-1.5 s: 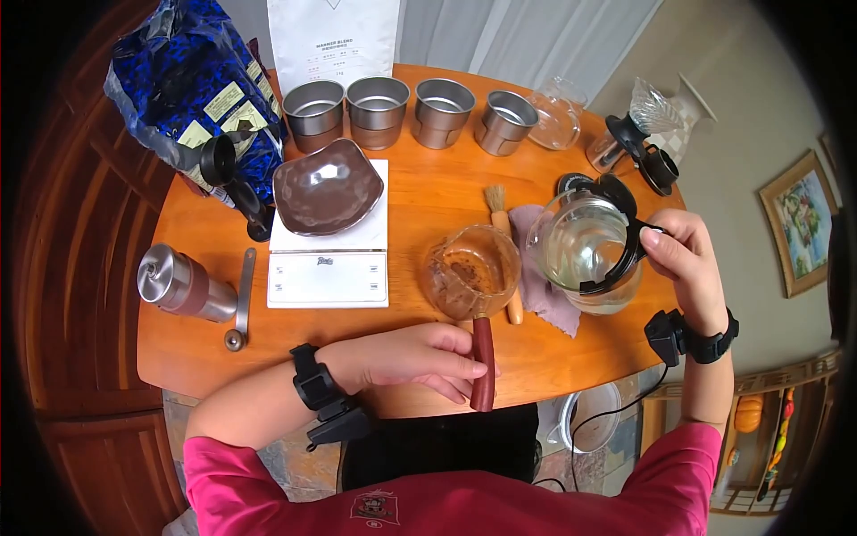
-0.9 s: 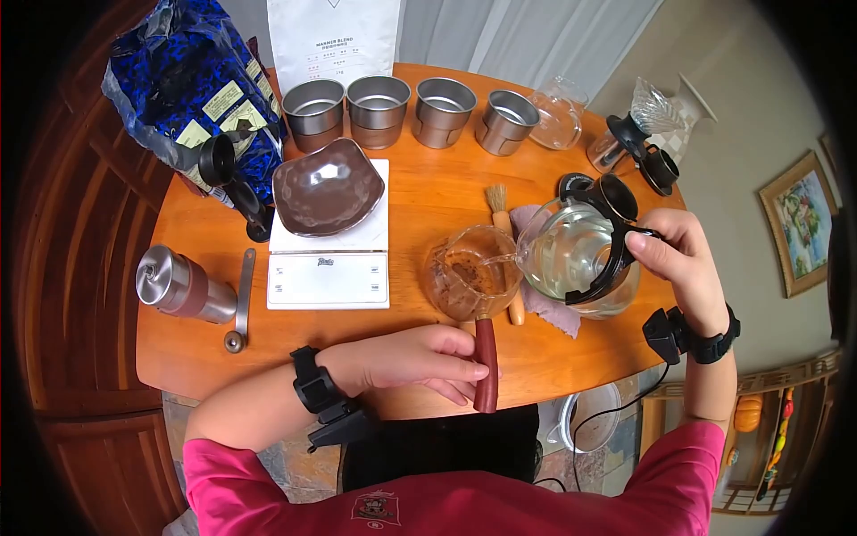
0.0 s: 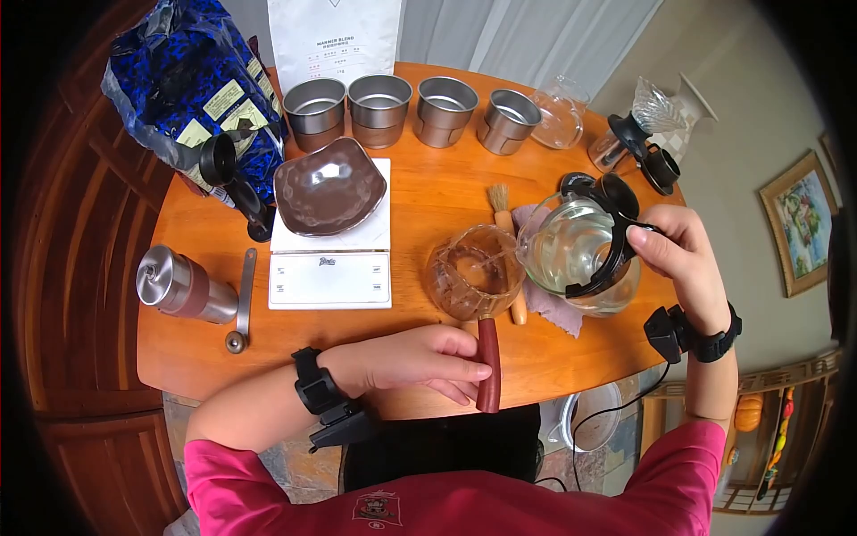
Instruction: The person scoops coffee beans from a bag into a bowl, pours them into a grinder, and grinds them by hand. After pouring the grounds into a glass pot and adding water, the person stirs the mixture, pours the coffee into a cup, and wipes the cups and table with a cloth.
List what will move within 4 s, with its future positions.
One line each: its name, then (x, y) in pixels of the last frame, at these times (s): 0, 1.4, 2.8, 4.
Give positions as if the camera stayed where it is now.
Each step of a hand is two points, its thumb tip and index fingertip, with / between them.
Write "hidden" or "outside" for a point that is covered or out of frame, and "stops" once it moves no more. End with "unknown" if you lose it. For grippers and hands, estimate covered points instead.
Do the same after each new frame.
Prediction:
glass water carafe with black handle: hidden hidden (682, 260) (687, 276)

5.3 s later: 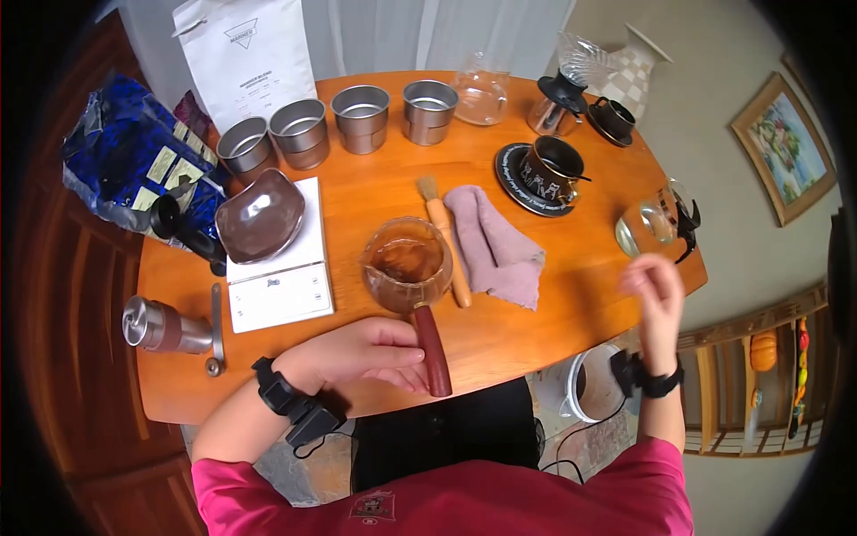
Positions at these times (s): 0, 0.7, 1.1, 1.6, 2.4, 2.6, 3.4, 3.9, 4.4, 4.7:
ribbed glass pot with wooden handle: (407, 265) (394, 272) (418, 193) (390, 212) (406, 208) (407, 221) (392, 221) (394, 216) (392, 211) (385, 220)
left hand: (419, 355)/(435, 362) (328, 337)/(348, 369) (321, 256)/(335, 244) (377, 290)/(327, 193) (379, 244)/(357, 193) (392, 269)/(353, 194) (381, 274)/(341, 202) (379, 269)/(342, 196) (371, 267)/(335, 193) (368, 272)/(324, 192)
right hand: (636, 277)/(635, 270) (475, 356)/(450, 330) (523, 235)/(503, 224) (494, 214)/(476, 194) (502, 198)/(488, 191) (503, 210)/(488, 197) (486, 234)/(479, 205) stops

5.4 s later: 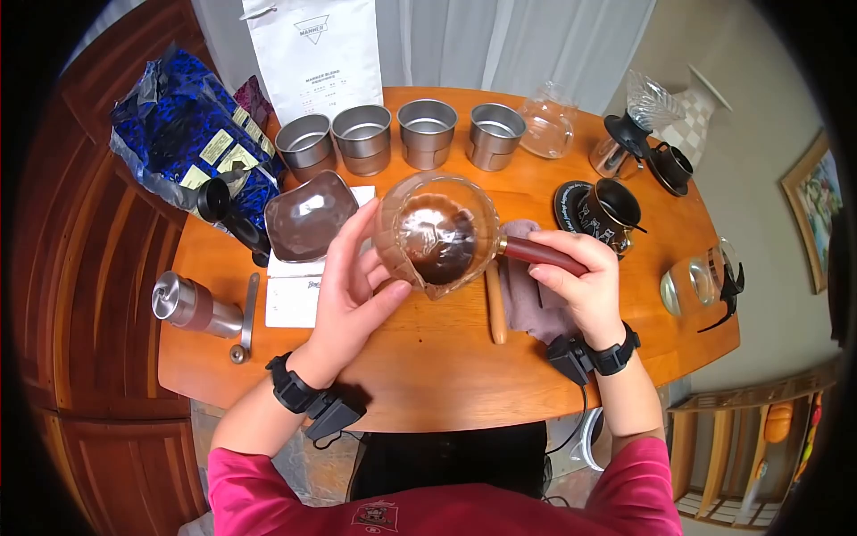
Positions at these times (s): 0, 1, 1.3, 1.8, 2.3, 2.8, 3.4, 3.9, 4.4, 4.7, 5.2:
ribbed glass pot with wooden handle: (437, 233) (463, 252) (449, 235) (438, 239) (461, 267) (443, 247) (463, 283) (441, 251) (428, 244) (442, 248) (430, 239)
left hand: (407, 289)/(373, 201) (416, 293)/(410, 227) (409, 284)/(391, 207) (395, 288)/(369, 208) (412, 309)/(398, 237) (397, 295)/(376, 209) (413, 286)/(426, 269) (396, 276)/(397, 229) (385, 274)/(377, 216) (388, 269)/(393, 224) (370, 258)/(375, 210)
right hand: (529, 275)/(531, 238) (554, 278)/(557, 251) (543, 273)/(546, 242) (537, 277)/(540, 241) (560, 284)/(558, 255) (542, 294)/(547, 255) (570, 285)/(556, 264) (544, 290)/(541, 258) (533, 287)/(530, 254) (545, 291)/(549, 256) (534, 293)/(536, 258)

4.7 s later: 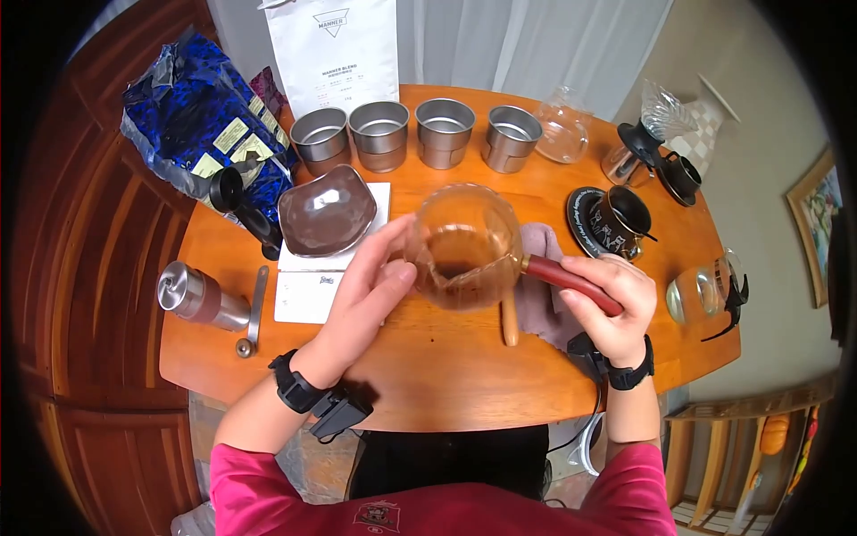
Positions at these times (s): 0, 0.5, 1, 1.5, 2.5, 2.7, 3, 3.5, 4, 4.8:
ribbed glass pot with wooden handle: (463, 248) (453, 239) (451, 252) (460, 276) (473, 238) (458, 238) (458, 250) (465, 239) (482, 240) (460, 251)
left hand: (408, 267)/(413, 222) (391, 255)/(396, 207) (384, 257)/(390, 221) (386, 254)/(405, 249) (390, 263)/(395, 218) (390, 264)/(386, 213) (391, 267)/(389, 219) (383, 259)/(389, 219) (400, 275)/(397, 218) (417, 299)/(396, 220)
right hand: (563, 295)/(568, 260) (551, 296)/(556, 263) (558, 296)/(560, 262) (568, 302)/(571, 270) (578, 281)/(580, 252) (575, 280)/(575, 250) (577, 283)/(576, 253) (580, 288)/(583, 255) (590, 286)/(594, 252) (564, 300)/(572, 268)

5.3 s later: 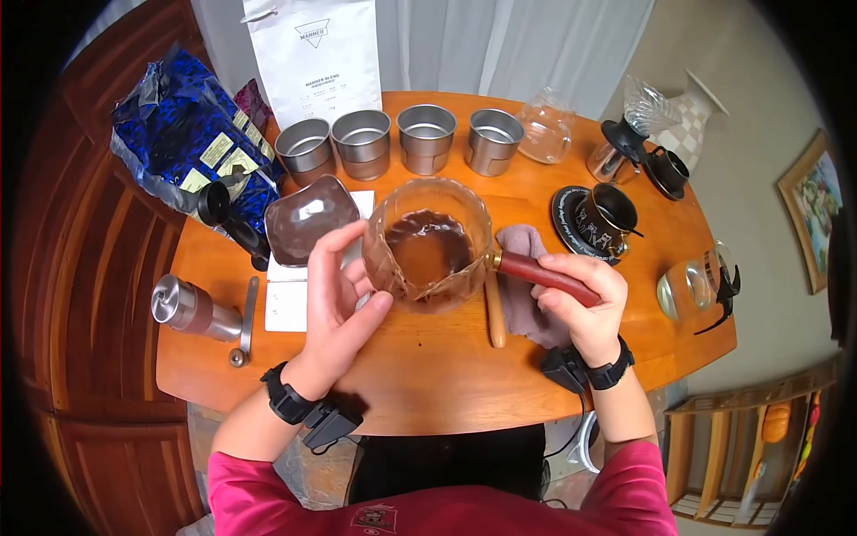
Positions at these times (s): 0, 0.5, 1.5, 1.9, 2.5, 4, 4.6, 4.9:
ribbed glass pot with wooden handle: (428, 245) (435, 235) (434, 246) (434, 253) (437, 240) (446, 241) (447, 254) (438, 229)

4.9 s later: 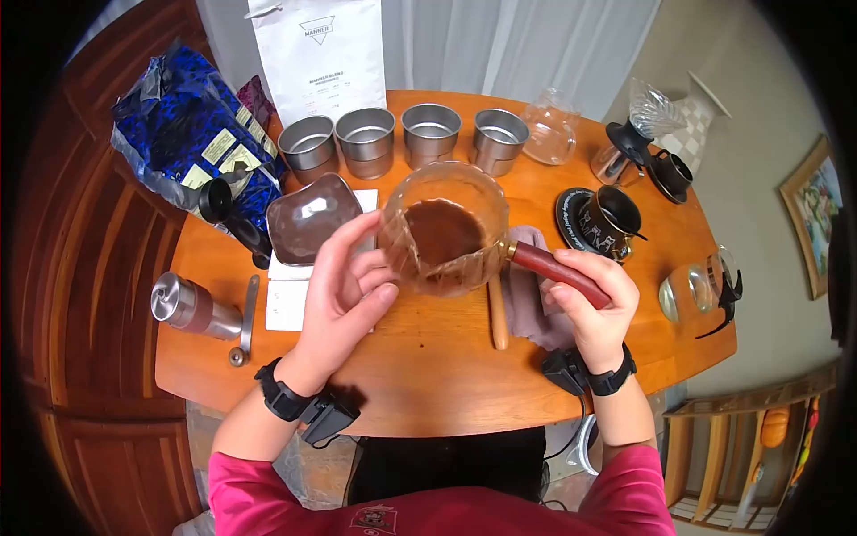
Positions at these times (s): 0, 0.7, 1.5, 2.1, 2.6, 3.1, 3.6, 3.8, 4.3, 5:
ribbed glass pot with wooden handle: (443, 230) (452, 245) (449, 251) (457, 254) (452, 242) (462, 248) (445, 262) (445, 265) (449, 263) (455, 271)
left hand: (391, 289)/(373, 215) (386, 278)/(375, 222) (381, 275)/(381, 231) (386, 280)/(385, 233) (384, 281)/(381, 228) (387, 283)/(384, 229) (408, 329)/(369, 221) (407, 330)/(368, 221) (410, 314)/(393, 235) (417, 317)/(404, 248)
right hand: (549, 292)/(557, 258) (562, 289)/(565, 258) (568, 290)/(567, 262) (572, 290)/(572, 261) (562, 294)/(570, 261) (571, 291)/(572, 259) (554, 314)/(565, 281) (554, 315)/(564, 283) (556, 304)/(559, 269) (549, 305)/(544, 270)

